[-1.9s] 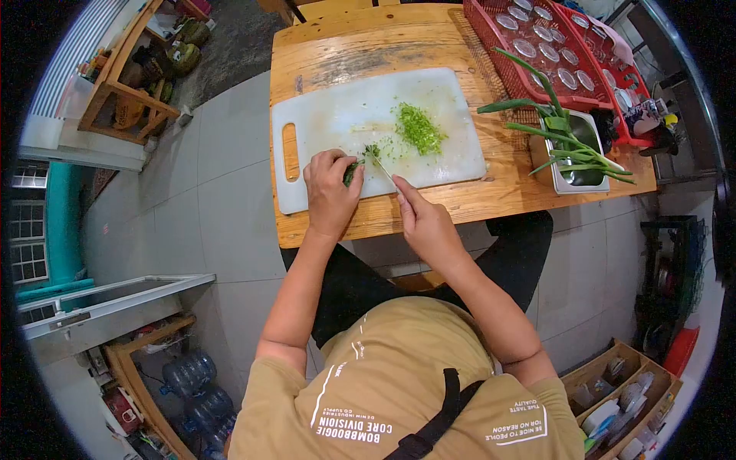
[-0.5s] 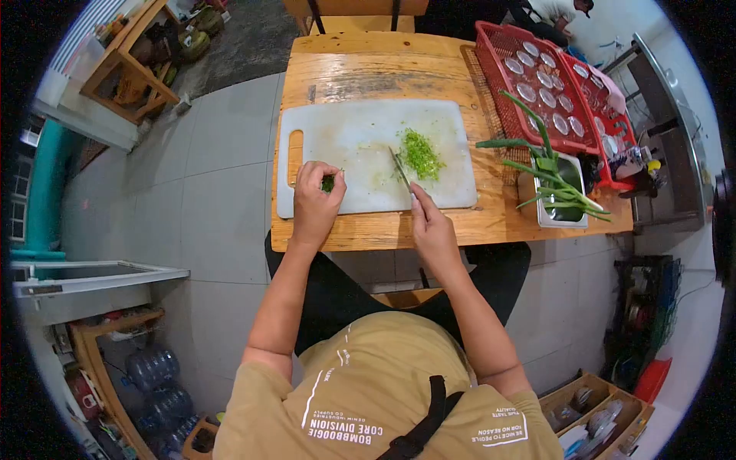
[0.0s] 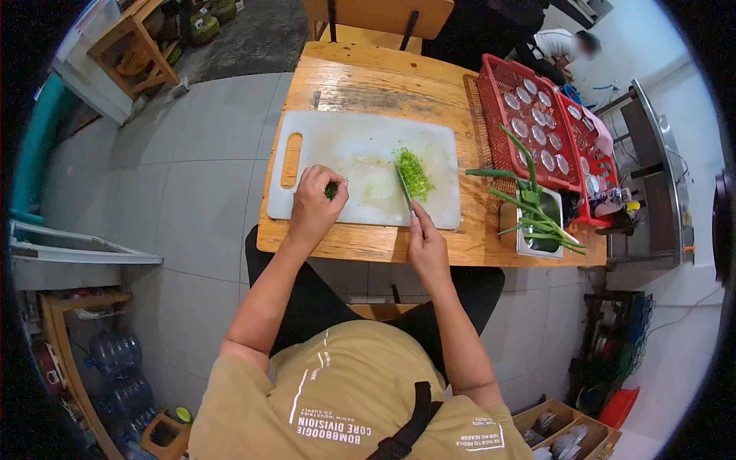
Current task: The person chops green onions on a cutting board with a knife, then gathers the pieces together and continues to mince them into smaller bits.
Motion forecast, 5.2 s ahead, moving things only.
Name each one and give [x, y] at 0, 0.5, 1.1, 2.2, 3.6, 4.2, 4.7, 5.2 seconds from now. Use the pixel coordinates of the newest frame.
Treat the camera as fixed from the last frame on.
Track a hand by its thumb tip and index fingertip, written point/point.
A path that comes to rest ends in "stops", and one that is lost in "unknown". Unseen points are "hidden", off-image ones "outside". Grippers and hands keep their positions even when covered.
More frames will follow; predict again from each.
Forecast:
kitchen knife: [408, 198] [409, 197] [422, 199] [434, 206] [421, 218] [402, 214] [405, 217] [406, 227]
small bunch of leafy greens: [330, 190] [333, 190] [346, 183] [343, 188] [363, 189] [360, 186] [361, 184] [351, 183]
left hand: [344, 181]/[337, 179] [352, 180]/[346, 181] [382, 184]/[380, 176] [400, 179]/[413, 164] [371, 190]/[372, 175] [372, 186]/[373, 179] stops
right hand: [411, 216]/[410, 200] [413, 212]/[413, 197] [421, 223]/[434, 197] [442, 222]/[434, 227] [430, 237]/[425, 243] [409, 233]/[412, 227] [411, 235]/[414, 228] [415, 245]/[415, 245]

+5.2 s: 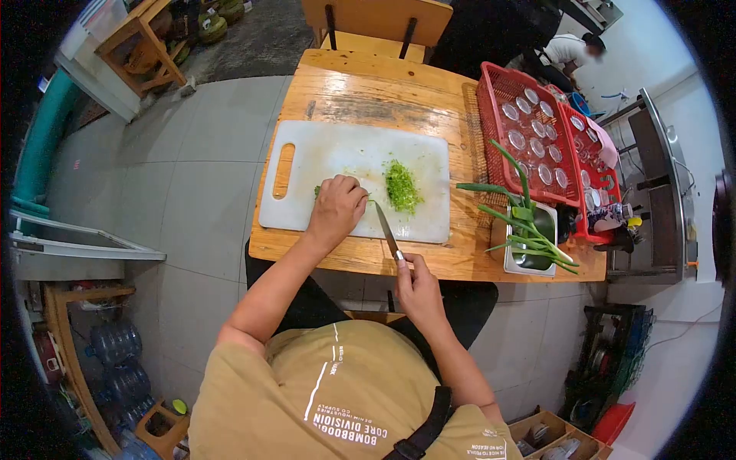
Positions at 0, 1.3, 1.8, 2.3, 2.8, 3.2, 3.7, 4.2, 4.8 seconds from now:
kitchen knife: [391, 240] [386, 229] [387, 228] [386, 228] [388, 230] [392, 224] [386, 236] stops
right hand: [399, 259]/[400, 258] [393, 246]/[397, 239] [390, 245]/[394, 239] [391, 244]/[395, 239] [394, 245]/[397, 240] [397, 243]/[400, 238] [389, 253]/[392, 229] stops

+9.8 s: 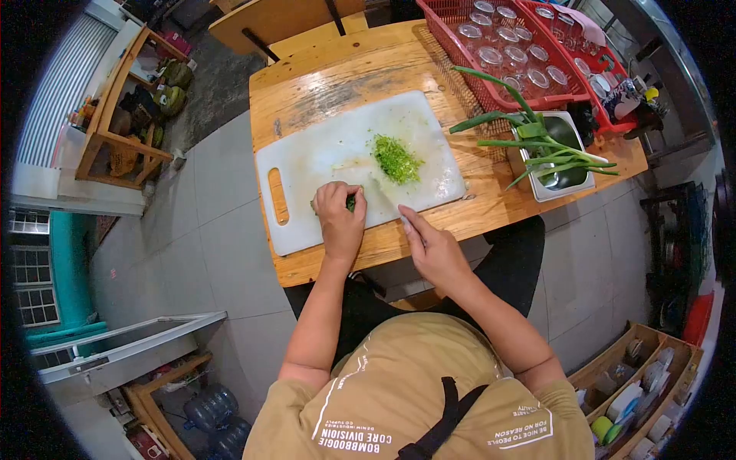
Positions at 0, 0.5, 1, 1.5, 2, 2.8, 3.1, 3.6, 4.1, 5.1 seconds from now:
kitchen knife: [397, 210] [390, 219] [402, 207] [395, 209] [387, 221] [385, 220] [376, 207] [385, 218] stops
left hand: [360, 190]/[355, 188] [359, 190]/[355, 189] [359, 190]/[356, 189] [359, 191]/[356, 190] [359, 191]/[353, 189] [358, 192]/[353, 190] [357, 191]/[353, 189] [358, 191]/[352, 191] [357, 192]/[353, 190] [354, 193]/[343, 174]
right hand: [405, 226]/[401, 206] [401, 234]/[395, 214] [408, 221]/[405, 201] [405, 227]/[400, 207] [397, 238]/[391, 216] [395, 237]/[390, 216] [386, 228]/[382, 207] [397, 237]/[392, 213] stops

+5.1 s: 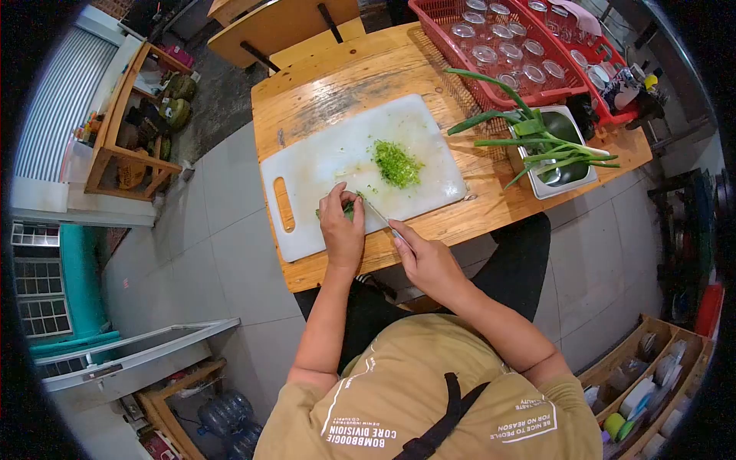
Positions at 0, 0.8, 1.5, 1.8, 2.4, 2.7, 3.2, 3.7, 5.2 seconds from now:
right hand: [396, 239]/[392, 220] [393, 234]/[390, 216] [388, 230]/[384, 212] [395, 242]/[390, 221] [393, 239]/[388, 222] [392, 237]/[386, 218] [404, 234]/[399, 215] [410, 246]/[403, 223] [403, 241]/[397, 221]

